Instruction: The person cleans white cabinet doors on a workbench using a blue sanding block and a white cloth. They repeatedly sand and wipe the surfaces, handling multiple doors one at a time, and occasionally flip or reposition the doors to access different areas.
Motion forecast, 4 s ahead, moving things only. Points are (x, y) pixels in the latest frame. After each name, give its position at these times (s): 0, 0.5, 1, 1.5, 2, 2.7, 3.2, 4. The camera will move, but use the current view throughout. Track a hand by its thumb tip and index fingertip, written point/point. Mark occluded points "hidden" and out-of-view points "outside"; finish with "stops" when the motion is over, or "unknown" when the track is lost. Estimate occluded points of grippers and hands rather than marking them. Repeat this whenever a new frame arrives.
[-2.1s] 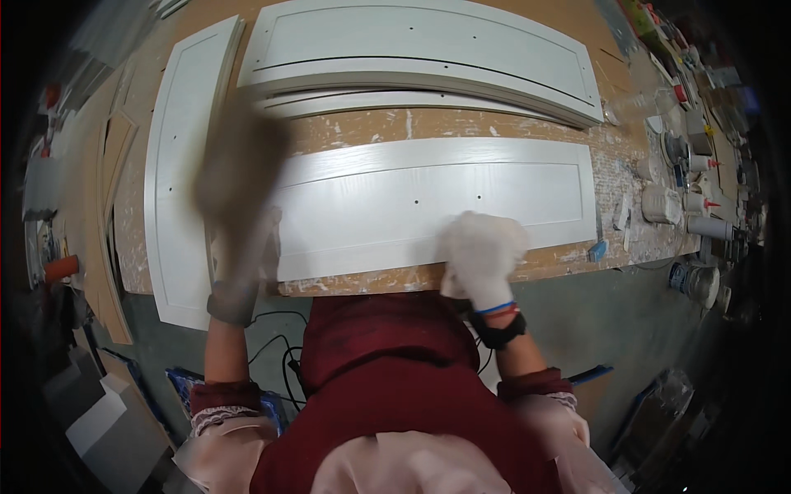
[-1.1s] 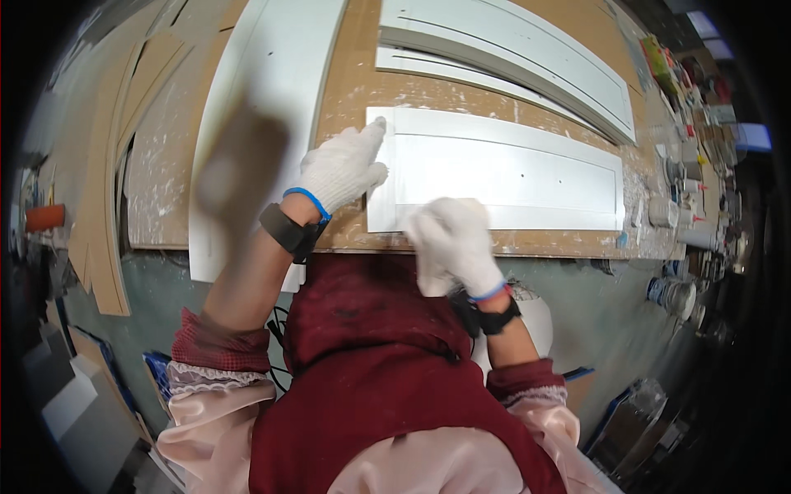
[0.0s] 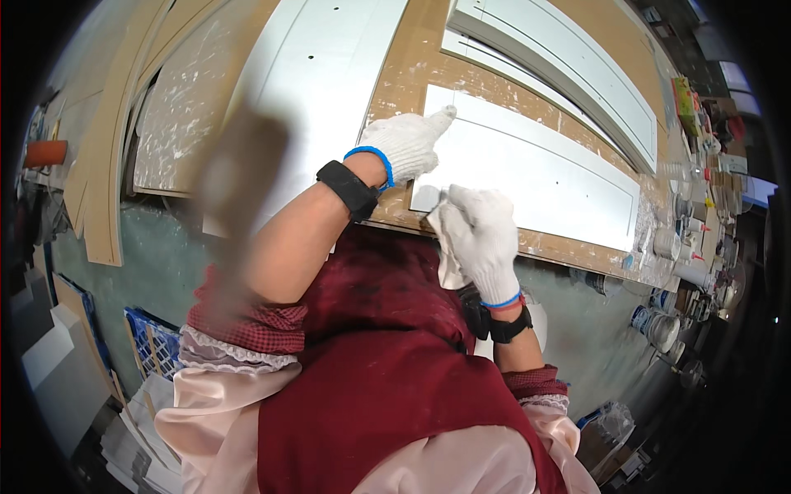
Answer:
white wiping cloth: (446, 245) (434, 242) (432, 226) (434, 256) (437, 252) (449, 226) (502, 228) (532, 200)
left hand: (419, 157)/(443, 110) (421, 149)/(444, 118) (421, 148)/(446, 114) (417, 152)/(445, 107) (416, 153)/(441, 107) (431, 149)/(446, 113) (409, 277)/(422, 226) (345, 295)/(358, 289)
right hand: (442, 208)/(447, 195) (429, 201)/(438, 198) (430, 179)/(438, 180) (431, 238)/(443, 233) (435, 217)/(441, 211) (451, 178)/(455, 173) (530, 199)/(529, 195) (535, 173)/(541, 153)

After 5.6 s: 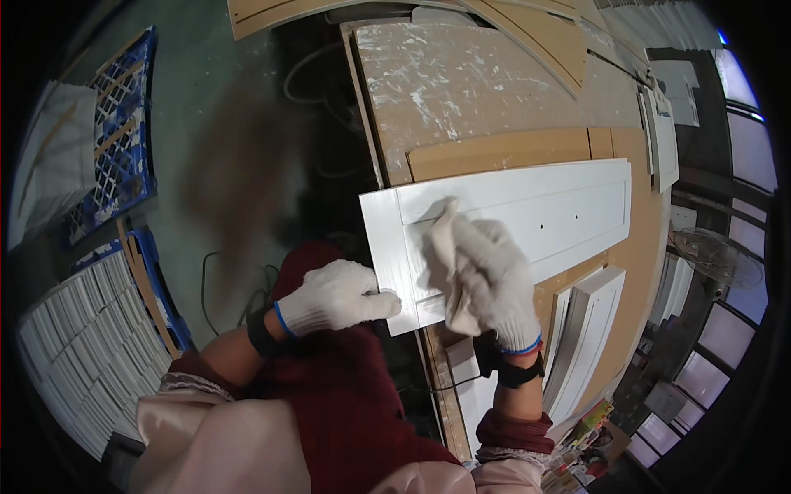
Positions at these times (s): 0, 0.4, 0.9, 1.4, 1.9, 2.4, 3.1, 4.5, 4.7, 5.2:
white wiping cloth: (450, 266) (414, 266) (426, 231) (447, 219) (424, 238) (413, 232) (480, 263) (401, 234) (401, 214) (398, 234)
left hand: (396, 307)/(380, 304) (399, 304)/(380, 306) (400, 291)/(378, 295) stops
right hand: (452, 255)/(443, 223) (427, 269)/(421, 228) (427, 214)/(433, 201) (438, 198)/(441, 179) (423, 215)/(427, 208) (413, 209)/(413, 199) (479, 212)/(483, 210) (408, 235)/(403, 222) (410, 217)/(402, 205) (406, 220)/(404, 210)

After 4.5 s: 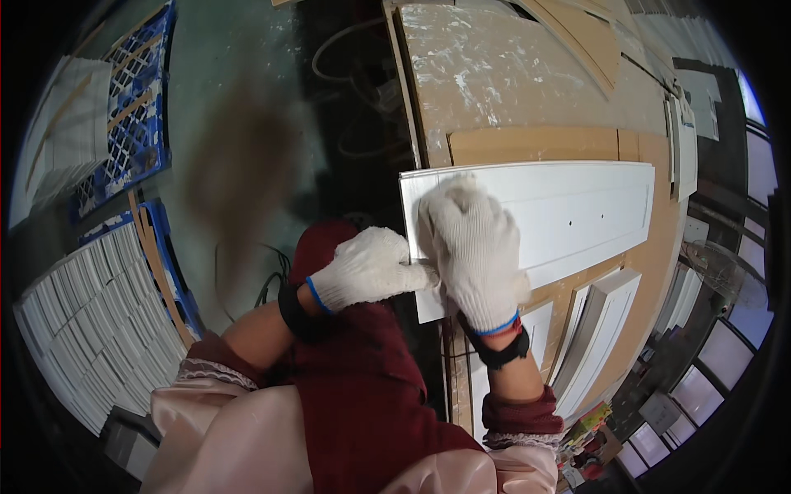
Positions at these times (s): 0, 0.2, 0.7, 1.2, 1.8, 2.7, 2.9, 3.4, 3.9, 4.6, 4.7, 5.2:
white wiping cloth: (435, 216) (437, 195) (432, 215) (532, 290) (502, 321) (409, 340) (491, 315) (499, 288) (531, 287) (572, 289) (577, 275) (512, 345)
white cabinet door: (571, 222) (573, 217) (573, 223) (574, 224) (580, 227) (581, 227) (582, 227) (579, 220) (576, 211) (591, 216) (590, 216) (582, 214)
left hand: (431, 280)/(395, 282) (432, 279)/(400, 279) (431, 280)/(402, 278) (433, 279)/(405, 287) (426, 269)/(392, 284) (424, 266)/(395, 281) (421, 269)/(395, 284) (419, 284)/(387, 295) (423, 288)/(401, 293) (402, 280)/(378, 282) (398, 279)/(377, 286) (397, 270)/(379, 275)
right hand: (442, 217)/(438, 204) (445, 199)/(438, 186) (441, 202)/(440, 192) (555, 249)/(547, 249) (525, 286)/(529, 282) (407, 349)/(400, 334) (499, 298)/(502, 284) (495, 284)/(494, 273) (524, 275)/(525, 273) (581, 274)/(582, 266) (595, 257)/(599, 251) (512, 326)/(498, 312)

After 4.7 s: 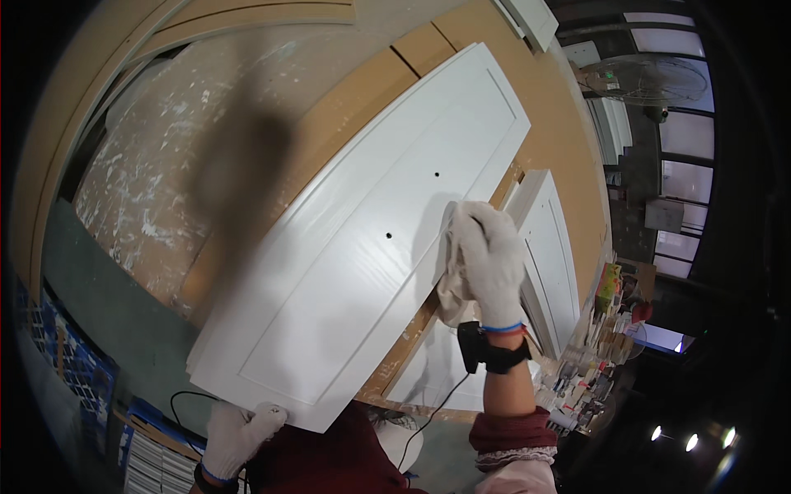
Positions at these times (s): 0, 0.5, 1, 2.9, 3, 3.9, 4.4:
white wiping cloth: (452, 269) (412, 409) (435, 426) (423, 369) (413, 365) (419, 375) (489, 409)
left hand: (279, 409)/(276, 414) (271, 404)/(268, 408) (295, 417)/(276, 432) (389, 355)/(391, 326) (388, 355)/(391, 325) (381, 363)/(383, 332) (385, 351)/(376, 311)
right hand: (462, 232)/(464, 218) (395, 399)/(375, 389) (432, 410)/(421, 403) (427, 357)/(427, 351) (416, 356)/(415, 349) (417, 399)/(416, 392) (514, 385)/(515, 380)

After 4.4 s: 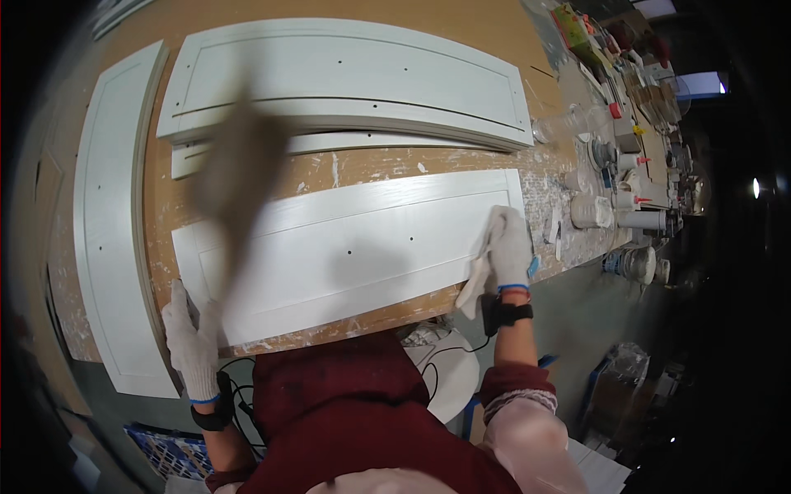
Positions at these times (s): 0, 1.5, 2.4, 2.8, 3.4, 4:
white wiping cloth: (478, 272) (321, 267) (408, 228) (518, 263) (502, 205) (490, 291)
white cabinet door: (377, 247) (363, 238) (343, 245) (370, 244) stops
left hand: (209, 306)/(176, 282) (194, 282)/(161, 266) (185, 286)/(155, 274) (258, 250)/(238, 198) (384, 207)/(392, 177) (382, 203)/(387, 173)
right hand: (490, 218)/(492, 210) (331, 263)/(325, 258) (415, 202)/(409, 196) (528, 216)/(524, 211) (502, 156)/(503, 156) (487, 265)/(480, 262)

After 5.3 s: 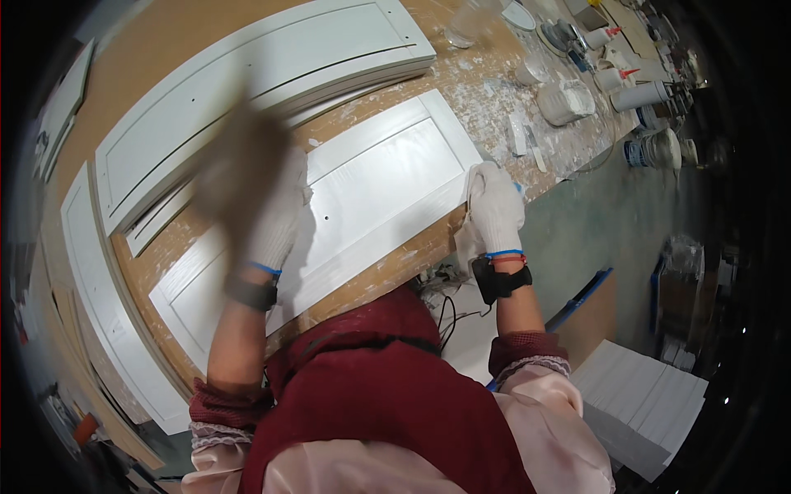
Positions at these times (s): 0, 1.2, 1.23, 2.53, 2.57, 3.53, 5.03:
white wiping cloth: (468, 222) (471, 195) (471, 196) (422, 224) (415, 219) (395, 226) (399, 218)
left hand: (305, 189)/(298, 155) (302, 187)/(295, 154) (301, 187)/(295, 154) (288, 190)/(282, 154) (288, 191)/(282, 154) (289, 187)/(286, 150) (301, 188)/(295, 150)
right hand: (475, 175)/(474, 176) (459, 151)/(463, 153) (460, 155)/(465, 157) (419, 205)/(422, 211) (413, 209)/(416, 214) (406, 205)/(406, 207) (415, 195)/(417, 200)

